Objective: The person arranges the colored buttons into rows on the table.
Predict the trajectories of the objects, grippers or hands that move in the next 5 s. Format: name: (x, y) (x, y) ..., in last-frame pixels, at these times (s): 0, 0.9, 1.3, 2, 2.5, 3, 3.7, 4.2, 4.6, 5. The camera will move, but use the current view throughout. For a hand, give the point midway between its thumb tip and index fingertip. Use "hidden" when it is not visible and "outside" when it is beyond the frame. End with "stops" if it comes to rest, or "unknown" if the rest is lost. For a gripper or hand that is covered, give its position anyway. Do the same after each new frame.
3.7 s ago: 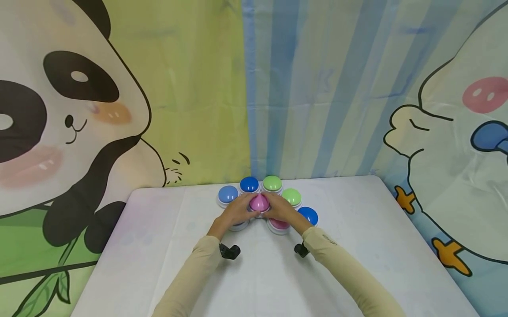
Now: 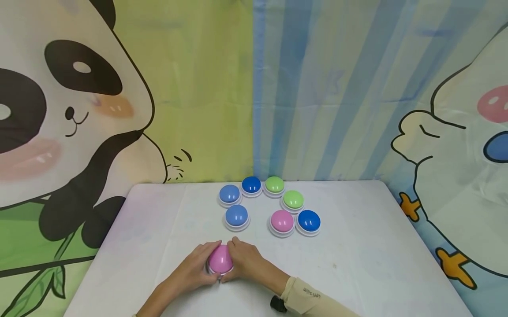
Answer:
light blue button: (229, 195) (229, 195) (229, 195) (229, 195) (228, 194) (228, 194) (233, 187) (241, 184) (247, 187) (253, 199)
left hand: (217, 260) (218, 260) (215, 253) (217, 205) (221, 195) (224, 197) (230, 189) (236, 186) (242, 189) (247, 201)
right hand: (223, 267) (222, 262) (232, 255) (232, 203) (229, 195) (228, 195) (235, 189) (243, 186) (250, 188) (255, 200)

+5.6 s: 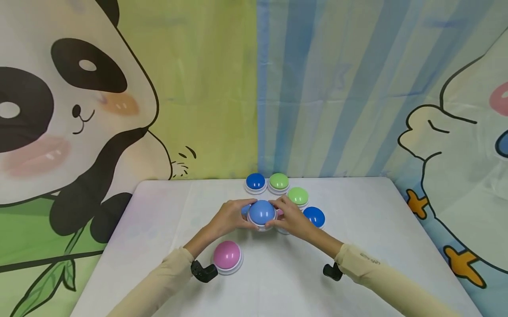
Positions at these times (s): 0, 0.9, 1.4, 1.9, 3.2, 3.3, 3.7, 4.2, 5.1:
light blue button: (262, 214) (265, 234) (266, 243) (265, 249) (266, 252) stops
left hand: (256, 216) (260, 237) (261, 247) (261, 252) (262, 254) (262, 254) (262, 253) (262, 254) (259, 249)
right hand: (264, 216) (268, 237) (268, 246) (268, 251) (266, 258) (266, 258) (265, 258) (265, 257) (260, 251)

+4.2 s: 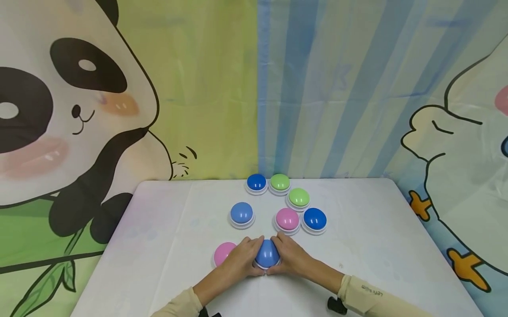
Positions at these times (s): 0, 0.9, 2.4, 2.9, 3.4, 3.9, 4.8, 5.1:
dark blue button: (256, 183) (256, 183) (255, 182) (255, 182) (256, 181) (258, 178) (273, 184) (275, 187)
left hand: (262, 256) (259, 250) (249, 186) (253, 186) (253, 184) (254, 180) (269, 186) (271, 189)
right hand: (266, 259) (261, 252) (257, 185) (257, 184) (258, 182) (259, 179) (275, 185) (277, 189)

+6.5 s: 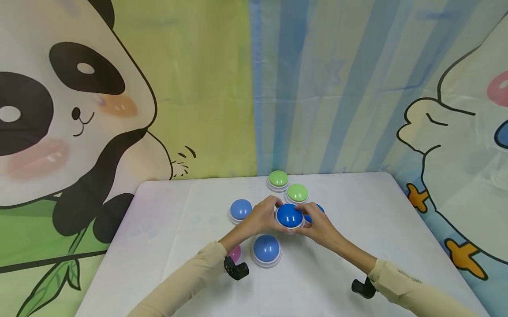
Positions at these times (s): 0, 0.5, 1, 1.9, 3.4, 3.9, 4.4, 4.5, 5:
dark blue button: (290, 217) (305, 222) (312, 228) (316, 249) (315, 251) (314, 253) stops
left hand: (286, 219) (301, 223) (309, 231) (312, 253) (310, 256) (311, 256) (306, 244) (303, 240) (270, 224)
right hand: (292, 220) (309, 226) (316, 231) (316, 253) (314, 255) (316, 256) (309, 244) (303, 241) (275, 223)

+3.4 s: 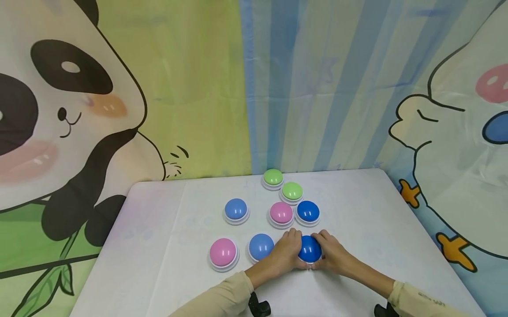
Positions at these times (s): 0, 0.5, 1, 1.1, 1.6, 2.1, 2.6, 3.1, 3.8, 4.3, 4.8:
light blue button: (236, 210) (236, 210) (236, 210) (236, 210) (236, 210) (237, 209) (236, 209) (238, 210) (253, 224) (268, 239) (279, 251)
left hand: (305, 254) (306, 254) (300, 242) (298, 239) (264, 223) (237, 209) (237, 210) (238, 212) (254, 226) (271, 242) (283, 252)
right hand: (309, 253) (310, 254) (303, 243) (298, 239) (270, 222) (239, 210) (236, 212) (237, 214) (253, 227) (267, 243) (277, 253)

